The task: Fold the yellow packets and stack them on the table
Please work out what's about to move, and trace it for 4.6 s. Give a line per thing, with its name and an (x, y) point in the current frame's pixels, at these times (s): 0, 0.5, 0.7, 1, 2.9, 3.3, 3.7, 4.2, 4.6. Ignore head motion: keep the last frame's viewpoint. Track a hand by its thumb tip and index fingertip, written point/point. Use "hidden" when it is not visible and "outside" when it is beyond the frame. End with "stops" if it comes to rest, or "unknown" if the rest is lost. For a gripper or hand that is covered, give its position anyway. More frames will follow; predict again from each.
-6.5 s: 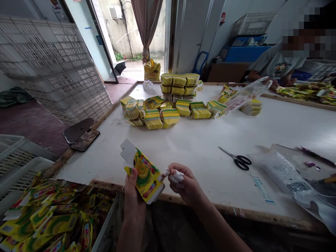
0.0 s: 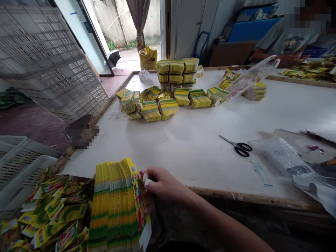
stack of flat yellow packets: (119, 206) (144, 222) (154, 228) (175, 241) (149, 156) (151, 153) stops
right hand: (146, 188)/(145, 185) (155, 182)/(157, 180) (163, 177)/(164, 174) (169, 173)/(170, 173) (186, 211)/(178, 203) (187, 179)/(180, 175) (192, 157)/(188, 149) (188, 134)/(182, 137) (213, 125)/(205, 128)

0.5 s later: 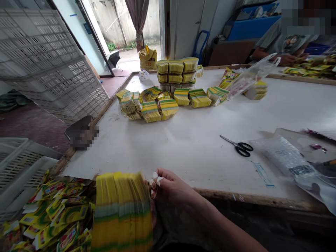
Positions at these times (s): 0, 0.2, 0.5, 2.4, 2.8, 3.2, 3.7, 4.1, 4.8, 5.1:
stack of flat yellow packets: (144, 225) (153, 230) (175, 244) (149, 157) (151, 154) stops
right hand: (154, 184)/(156, 181) (162, 179)/(163, 175) (168, 175)/(169, 175) (186, 213)/(177, 205) (187, 180)/(180, 177) (191, 157)/(188, 150) (187, 135)/(182, 138) (213, 125)/(205, 129) (183, 168)/(181, 171) (190, 149)/(187, 147)

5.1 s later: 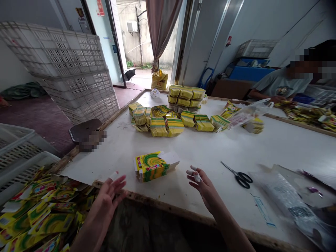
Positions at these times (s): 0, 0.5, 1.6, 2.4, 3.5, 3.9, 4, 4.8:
yellow packet box: hidden hidden hidden (144, 158) (130, 218) (132, 212) (130, 214) (138, 207)
left hand: (108, 188)/(118, 172) (132, 157)/(138, 162) (134, 154)/(137, 158) (106, 193)/(108, 189) (112, 224)/(135, 199) (116, 205)/(135, 196) (113, 205)/(132, 199) (129, 209)/(133, 208)
right hand: (194, 170)/(190, 167) (177, 149)/(171, 155) (175, 158)/(176, 153) (156, 169)/(151, 155) (142, 233)/(149, 206) (144, 236)/(144, 212) (141, 245)/(140, 221) (147, 217)/(144, 219)

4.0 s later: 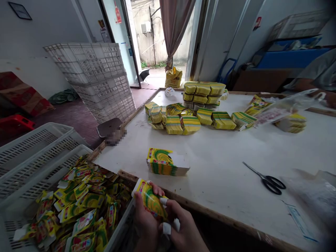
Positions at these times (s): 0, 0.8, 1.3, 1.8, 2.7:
yellow packet box: (151, 200) (157, 195) (159, 201) (163, 202) (173, 212)
left hand: (138, 190)/(152, 188) (150, 195)/(153, 196) (133, 191)/(143, 182) (172, 219)/(158, 188) (171, 224)/(169, 201)
right hand: (161, 227)/(159, 207) (166, 204)/(163, 206) (180, 207)/(173, 210) (179, 204)/(178, 181) (174, 208)/(164, 193)

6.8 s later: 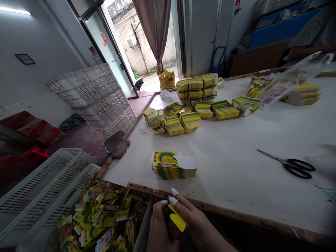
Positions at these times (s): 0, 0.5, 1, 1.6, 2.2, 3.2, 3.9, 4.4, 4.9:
yellow packet box: hidden hidden hidden (155, 193) (150, 202) (146, 208) (151, 212) (153, 206) (156, 204)
right hand: (177, 223)/(166, 200) (190, 224)/(174, 226) (179, 166)/(174, 154) (177, 189)/(168, 174) (173, 211)/(162, 201) (170, 215)/(168, 210) (171, 220)/(172, 212) (169, 220)/(170, 206) (167, 220)/(168, 208)

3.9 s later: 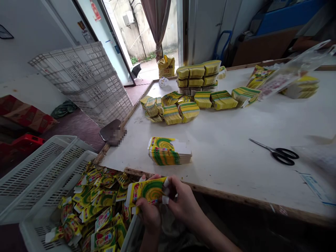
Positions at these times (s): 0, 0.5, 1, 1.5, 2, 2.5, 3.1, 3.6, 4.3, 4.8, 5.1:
yellow packet box: (148, 192) (149, 187) (152, 185) (164, 199) (176, 199) (169, 201) (166, 193) (114, 189) (109, 193) stops
yellow packet box: hidden hidden hidden hidden hidden hidden hidden hidden (139, 191) (149, 190) (156, 192)
left hand: (141, 186)/(149, 173) (137, 186)/(148, 169) (140, 192)/(151, 181) (164, 229)/(158, 179) (181, 210)/(172, 186) (173, 205)/(165, 180) (169, 202)/(161, 180) (125, 200)/(115, 194) (126, 203)/(142, 175) unknown
right hand: (165, 199)/(167, 192) (164, 198)/(165, 186) (162, 198)/(163, 188) (171, 204)/(165, 212) (171, 190)/(162, 183) (176, 200)/(163, 182) (175, 198)/(166, 194) (176, 151)/(171, 140) (168, 194)/(154, 181) (159, 207)/(158, 192) (173, 188)/(167, 192)

